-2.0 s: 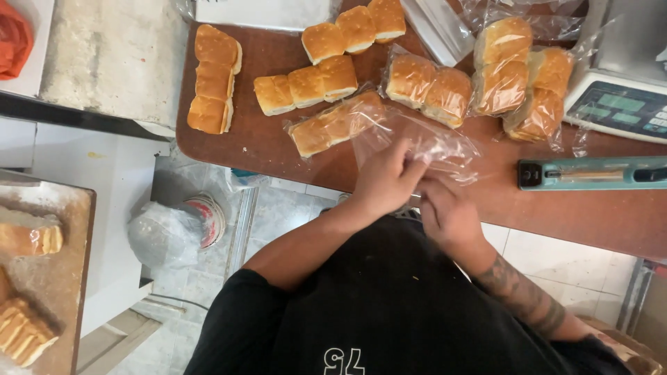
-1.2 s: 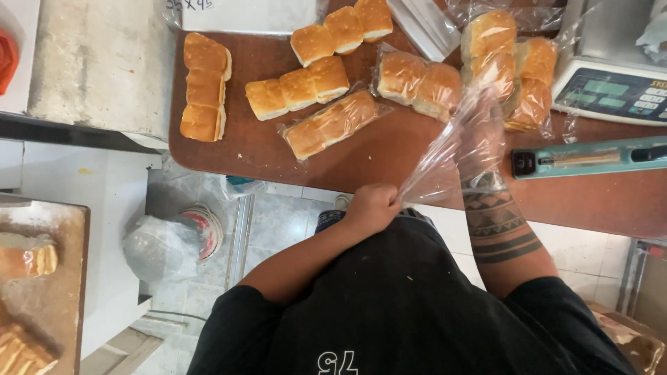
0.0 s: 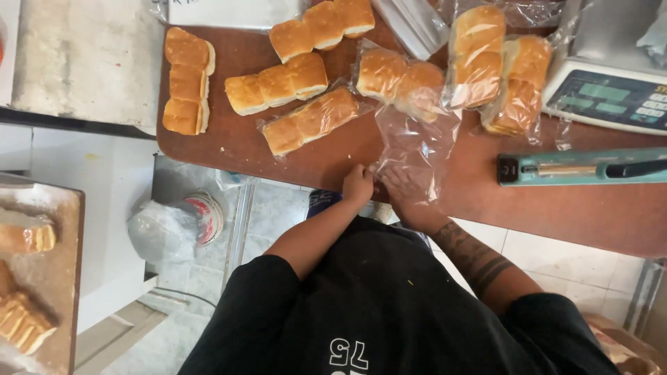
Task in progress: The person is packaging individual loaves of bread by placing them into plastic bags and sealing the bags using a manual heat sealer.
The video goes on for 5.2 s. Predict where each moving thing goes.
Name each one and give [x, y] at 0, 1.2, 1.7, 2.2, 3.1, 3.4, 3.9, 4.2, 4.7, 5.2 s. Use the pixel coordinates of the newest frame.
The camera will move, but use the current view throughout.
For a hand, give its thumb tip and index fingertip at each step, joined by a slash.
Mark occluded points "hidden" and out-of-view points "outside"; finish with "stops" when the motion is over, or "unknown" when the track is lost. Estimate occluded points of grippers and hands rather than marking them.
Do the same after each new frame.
clear plastic bag: [419, 151] [408, 136] [408, 136] [408, 136] [391, 150] [381, 151] [394, 167] [393, 161] [405, 167] [398, 164]
golden bread loaf: [277, 84] [273, 86] [330, 152] [396, 281] [387, 207] [383, 200] [394, 202] [401, 190] [421, 172] [416, 169]
left hand: [369, 172]/[369, 176] [246, 88]/[236, 96] [301, 118]/[302, 86] [377, 208]/[378, 191] [374, 195]/[371, 194] [374, 199]/[370, 197] [365, 221]/[361, 219] [363, 211]/[362, 210] [376, 221]/[376, 219] [359, 213]/[359, 210]
right hand: [390, 203]/[380, 181] [294, 63]/[318, 72] [374, 161]/[357, 156] [395, 297]/[394, 261] [392, 216]/[383, 201] [387, 209]/[381, 191] [397, 208]/[390, 197] [413, 198]/[404, 187] [409, 214]/[437, 216] [407, 215]/[437, 221]

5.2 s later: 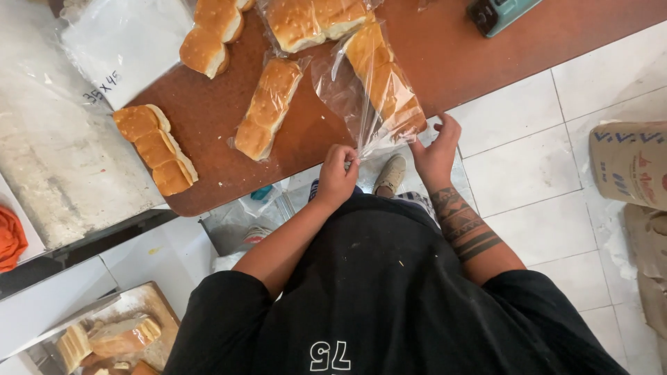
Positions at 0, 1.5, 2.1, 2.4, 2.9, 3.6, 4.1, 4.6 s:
clear plastic bag: [365, 89] [355, 96] [347, 93] [358, 90] [393, 86] [434, 100] [452, 101] [470, 102]
golden bread loaf: [384, 81] [368, 97] [357, 96] [358, 100] [402, 105] [427, 121] [456, 120] [471, 123]
left hand: [356, 160]/[354, 156] [329, 118]/[323, 120] [330, 88]/[328, 96] [364, 90]/[355, 96] [353, 78]/[351, 86] [425, 86]/[419, 87] [424, 99]/[412, 101] [452, 97]/[437, 81]
right hand: [407, 132]/[440, 118] [385, 123]/[394, 125] [381, 103]/[382, 108] [395, 97]/[373, 104] [428, 99]/[396, 89] [473, 118]/[428, 89] [506, 107]/[457, 85] [511, 109]/[470, 96]

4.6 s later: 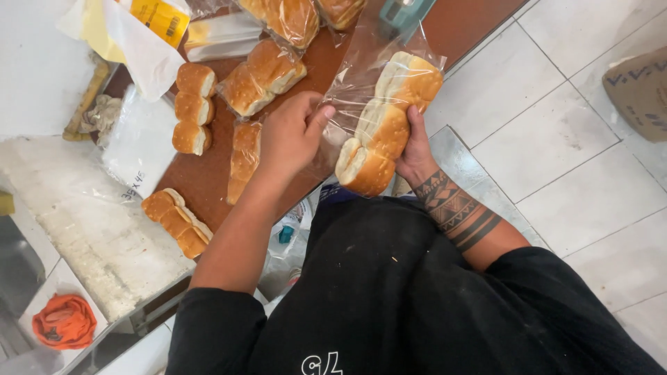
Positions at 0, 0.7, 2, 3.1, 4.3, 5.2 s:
clear plastic bag: [380, 106] [417, 68] [517, 8] outside outside outside
golden bread loaf: [390, 123] [434, 82] [528, 27] outside outside outside
teal heat sealer: [406, 12] [406, 12] [406, 12] [406, 12] [406, 12] outside
left hand: [333, 113]/[324, 103] [368, 113]/[355, 92] [502, 44]/[474, 72] [415, 20]/[422, 25] outside outside
right hand: [415, 100]/[384, 100] [467, 58]/[433, 61] [577, 4]/[517, 11] outside outside outside

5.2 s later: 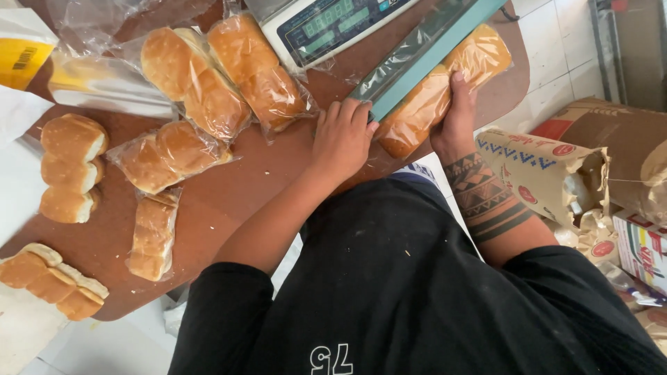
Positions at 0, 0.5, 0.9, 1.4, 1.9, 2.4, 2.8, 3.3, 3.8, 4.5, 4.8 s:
clear plastic bag: [438, 89] [437, 87] [437, 88] [438, 88] [437, 88] [438, 87] [438, 89] [438, 95] [436, 108] [467, 132] [483, 149]
golden bread loaf: [443, 92] [442, 90] [443, 90] [443, 90] [442, 90] [443, 89] [443, 91] [442, 98] [441, 109] [476, 136] [493, 155]
teal heat sealer: [425, 57] [426, 53] [426, 54] [424, 56] [423, 56] [423, 57] [424, 58] [424, 60] [433, 57] [413, 81] [413, 81]
left hand: [377, 123]/[367, 106] [376, 120]/[365, 104] [380, 122]/[366, 103] [382, 124]/[365, 109] [382, 126]/[366, 109] [382, 126]/[366, 110] [381, 126]/[366, 109] [382, 127]/[365, 106] [377, 121]/[371, 100] [340, 68]/[346, 69] [328, 163]/[334, 172]
right hand: [458, 67]/[459, 64] [456, 68]/[460, 61] [456, 71]/[460, 63] [456, 74]/[456, 64] [456, 75]/[458, 65] [457, 76]/[458, 65] [457, 77]/[457, 67] [454, 84]/[459, 80] [457, 103]/[460, 98] [493, 125]/[492, 108] [509, 147]/[509, 126]

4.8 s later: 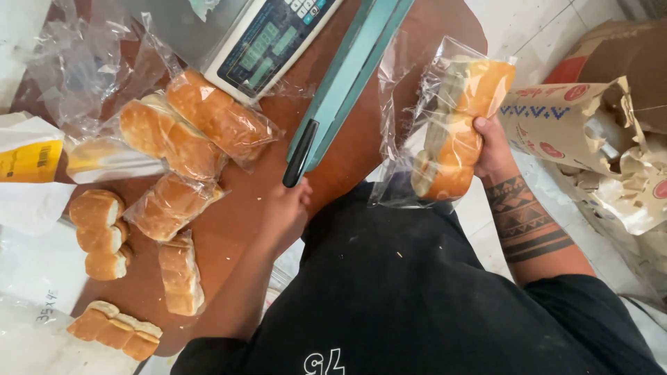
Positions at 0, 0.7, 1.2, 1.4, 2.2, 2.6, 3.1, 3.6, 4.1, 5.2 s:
clear plastic bag: [450, 125] [534, 99] [515, 87] [478, 98] [479, 184] [463, 209] [464, 190] [437, 160] [403, 146] [353, 132]
golden bread loaf: [462, 128] [541, 100] [521, 89] [486, 100] [481, 182] [465, 208] [477, 192] [449, 170] [409, 157] [365, 142]
strip of clear plastic: hidden [368, 150] [253, 216] [234, 206] stops
left hand: [298, 180]/[306, 187] [390, 162]/[394, 162] [237, 233]/[236, 242] [301, 210]/[284, 209] [461, 181]/[451, 184] [482, 187]/[465, 190] [435, 149]/[433, 151] [408, 177]/[378, 155] [352, 140]/[348, 141] [317, 80]/[318, 89]
right hand: [473, 117]/[471, 94] [567, 87]/[537, 76] [546, 68]/[511, 64] [512, 76]/[478, 71] [525, 114]/[507, 83] [480, 229]/[432, 171] [471, 212]/[434, 174] [436, 175]/[409, 147] [394, 157]/[376, 136] [344, 141]/[343, 118]

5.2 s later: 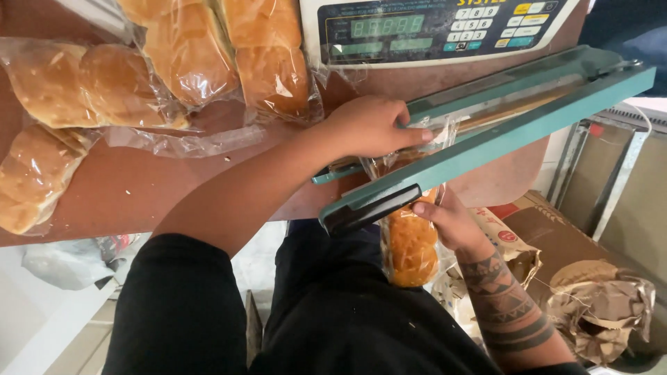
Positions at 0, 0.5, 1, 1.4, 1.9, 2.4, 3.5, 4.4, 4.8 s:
clear plastic bag: [411, 203] [412, 210] [413, 216] [409, 221] [416, 216] [404, 176] [434, 128] [425, 169] [426, 169]
golden bread loaf: [411, 219] [412, 221] [413, 222] [410, 224] [416, 222] [404, 176] hidden hidden [424, 170]
teal heat sealer: [490, 125] [490, 125] [490, 125] [490, 125] [490, 125] [490, 125] [438, 101] stops
left hand: [432, 137]/[403, 127] [442, 124]/[405, 138] [430, 123]/[408, 133] [434, 133]/[408, 138] [425, 137]/[406, 136] [429, 139]/[408, 135] [427, 129]/[403, 135] [419, 121]/[400, 134] [407, 118]/[400, 134]
right hand: [397, 207]/[398, 170] [401, 205]/[399, 180] [403, 204]/[402, 175] [400, 204]/[402, 172] [408, 206]/[409, 169] [412, 207]/[423, 176] [356, 188]/[356, 169] [347, 178]/[349, 162] [344, 174]/[349, 161]

